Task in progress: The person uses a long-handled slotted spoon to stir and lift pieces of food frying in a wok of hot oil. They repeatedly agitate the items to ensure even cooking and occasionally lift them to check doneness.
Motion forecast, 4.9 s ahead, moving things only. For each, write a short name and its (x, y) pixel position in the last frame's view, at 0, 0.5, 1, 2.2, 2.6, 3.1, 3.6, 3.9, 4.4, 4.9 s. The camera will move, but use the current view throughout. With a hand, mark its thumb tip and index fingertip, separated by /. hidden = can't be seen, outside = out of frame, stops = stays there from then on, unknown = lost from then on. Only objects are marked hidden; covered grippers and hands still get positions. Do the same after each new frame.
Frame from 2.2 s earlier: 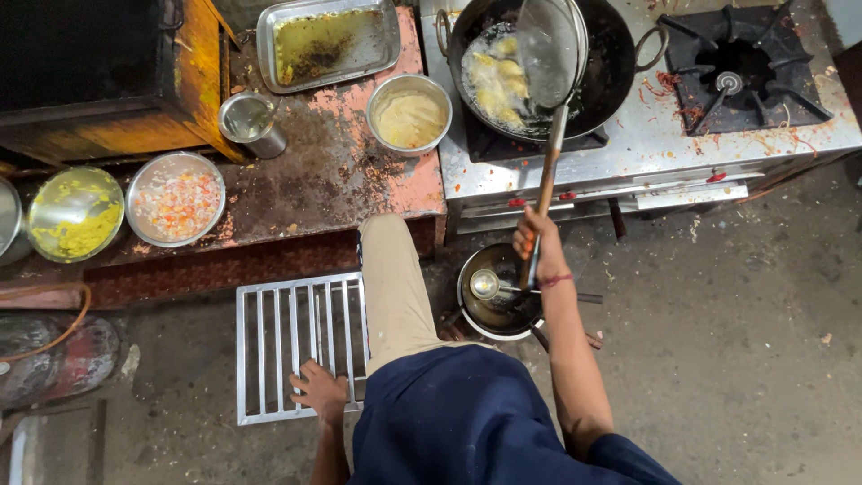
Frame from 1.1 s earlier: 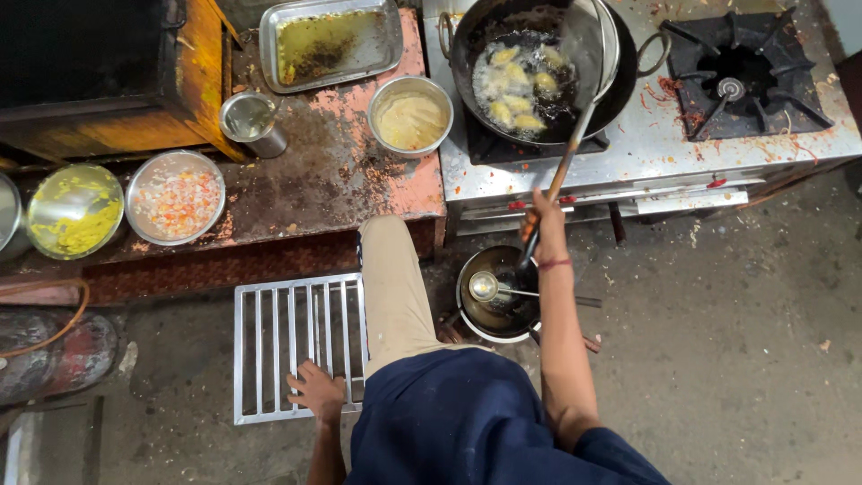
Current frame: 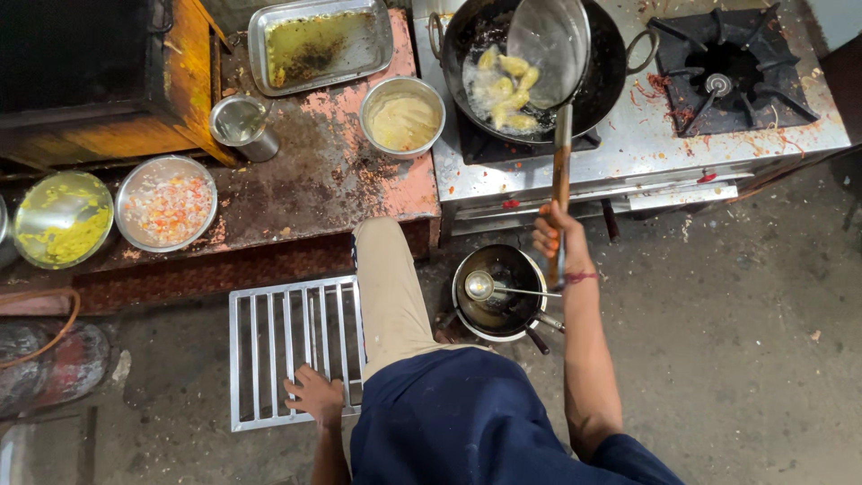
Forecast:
long-handled mesh skimmer: (563, 113) (558, 119) (564, 122) (600, 99) (610, 101) (553, 109) (508, 115) (540, 111) (520, 113) (495, 117)
batch of yellow fritters: (506, 89) (519, 86) (505, 93) (510, 87) (510, 87) (510, 87) (485, 71) (510, 75) (490, 71) (479, 67)
right hand: (554, 201)/(542, 212) (512, 206)/(517, 216) (522, 217)/(526, 226) (571, 216)/(584, 215) (560, 204)/(562, 206) (519, 171)/(520, 185) (524, 158)/(517, 168) (553, 159)/(547, 169) (525, 167)/(522, 179) (521, 162)/(513, 173)

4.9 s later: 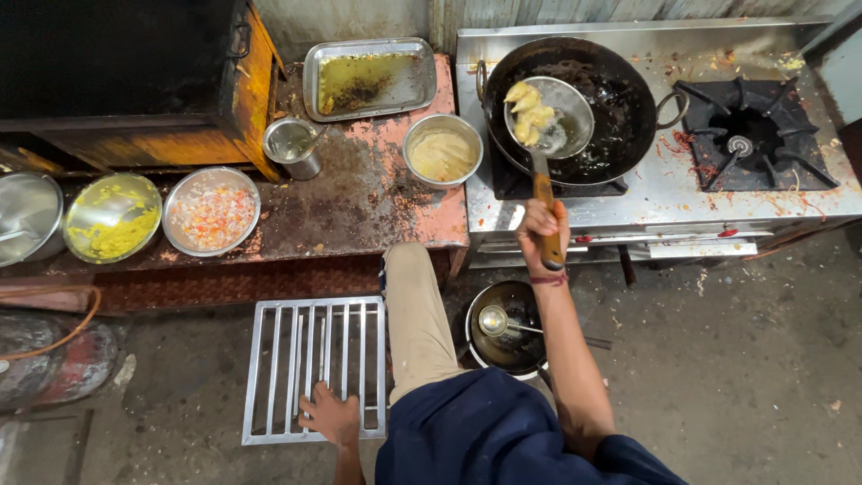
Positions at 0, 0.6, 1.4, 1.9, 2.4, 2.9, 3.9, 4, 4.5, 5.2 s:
long-handled mesh skimmer: (539, 158) (551, 156) (564, 164) (567, 157) (567, 161) (594, 150) (590, 145) (591, 145) stops
batch of yellow fritters: (529, 112) (540, 115) (566, 126) (566, 122) (563, 123) (555, 122) (547, 133) stops
right hand: (559, 201)/(552, 210) (570, 187)/(564, 200) (578, 192)/(568, 200) (600, 229)/(557, 222) (565, 214)/(557, 216) (559, 254)/(580, 244) (550, 260)/(567, 256) (549, 260)/(566, 256) (547, 259)/(562, 255) (535, 249)/(549, 250)

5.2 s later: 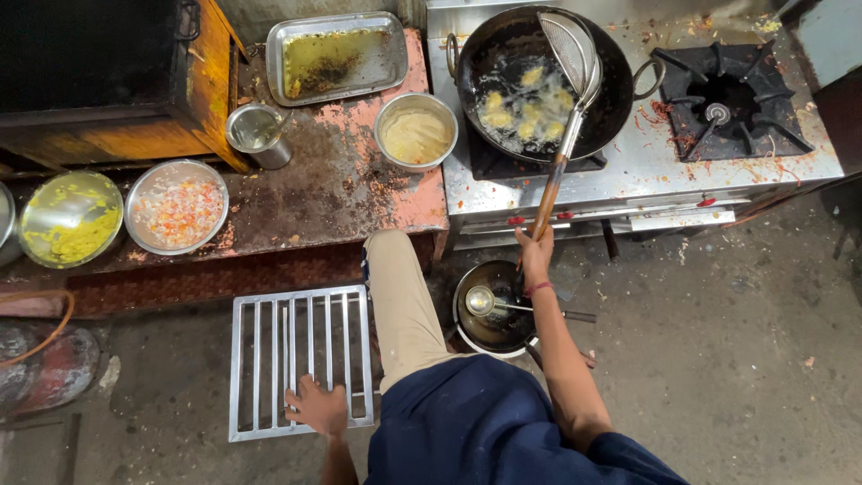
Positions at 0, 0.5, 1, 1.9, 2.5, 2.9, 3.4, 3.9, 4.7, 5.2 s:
right hand: (516, 228)/(530, 229) (523, 223)/(528, 226) (521, 224)/(526, 226) (513, 218)/(522, 219) (502, 215)/(512, 221) (522, 219)/(526, 220) (528, 226)/(529, 224) (525, 221)/(527, 222) (500, 218)/(514, 220) (515, 223)/(522, 223)

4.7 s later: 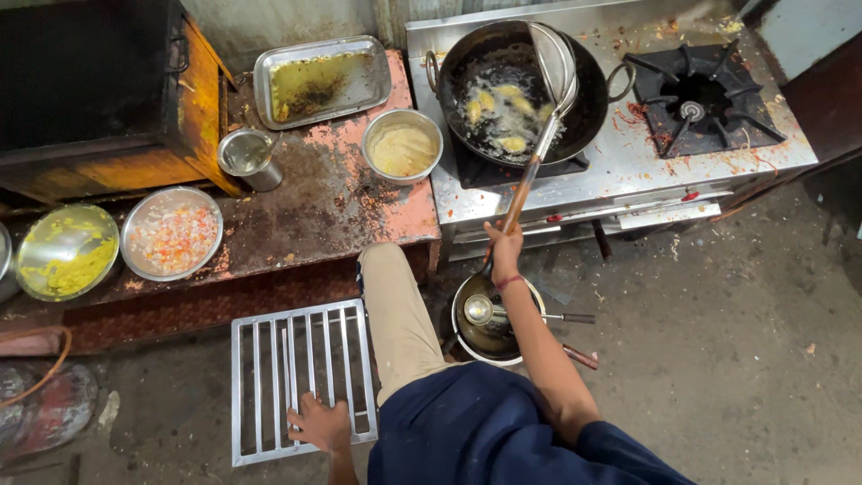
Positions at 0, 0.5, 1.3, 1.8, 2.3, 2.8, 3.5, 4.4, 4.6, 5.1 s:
right hand: (486, 223)/(499, 224) (500, 226)/(507, 226) (487, 222)/(500, 225) (494, 227)/(501, 230) (493, 226)/(501, 232) (499, 218)/(504, 229) (533, 208)/(523, 218) (507, 217)/(510, 226) (501, 221)/(507, 228) (474, 219)/(490, 223)

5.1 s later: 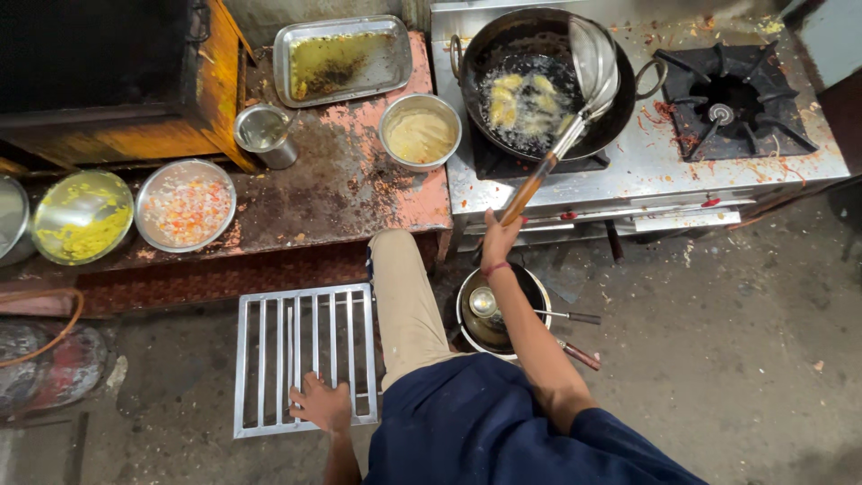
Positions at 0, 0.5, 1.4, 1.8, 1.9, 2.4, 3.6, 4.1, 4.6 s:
long-handled mesh skimmer: (575, 128) (577, 122) (574, 123) (595, 128) (594, 140) (552, 143) stops
batch of yellow fritters: (524, 102) (523, 102) (517, 104) (518, 98) (515, 103) (508, 104) (506, 97) stops
right hand: (488, 208)/(504, 213) (505, 209)/(512, 216) (521, 209)/(526, 220) (524, 223)/(531, 234) (523, 224)/(528, 236) (495, 210)/(496, 228) (529, 204)/(520, 213) (537, 196)/(531, 208) (538, 197)/(527, 206)

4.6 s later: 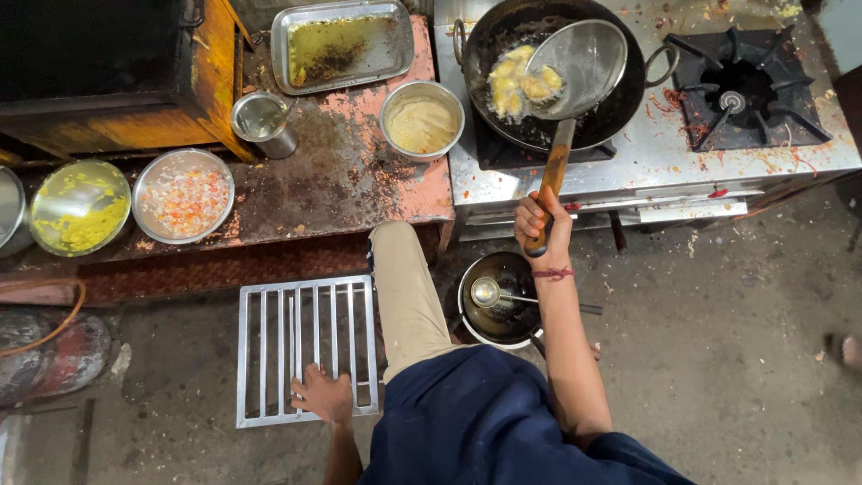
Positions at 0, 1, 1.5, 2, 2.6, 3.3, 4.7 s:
batch of yellow fritters: (521, 82) (529, 85) (533, 86) stops

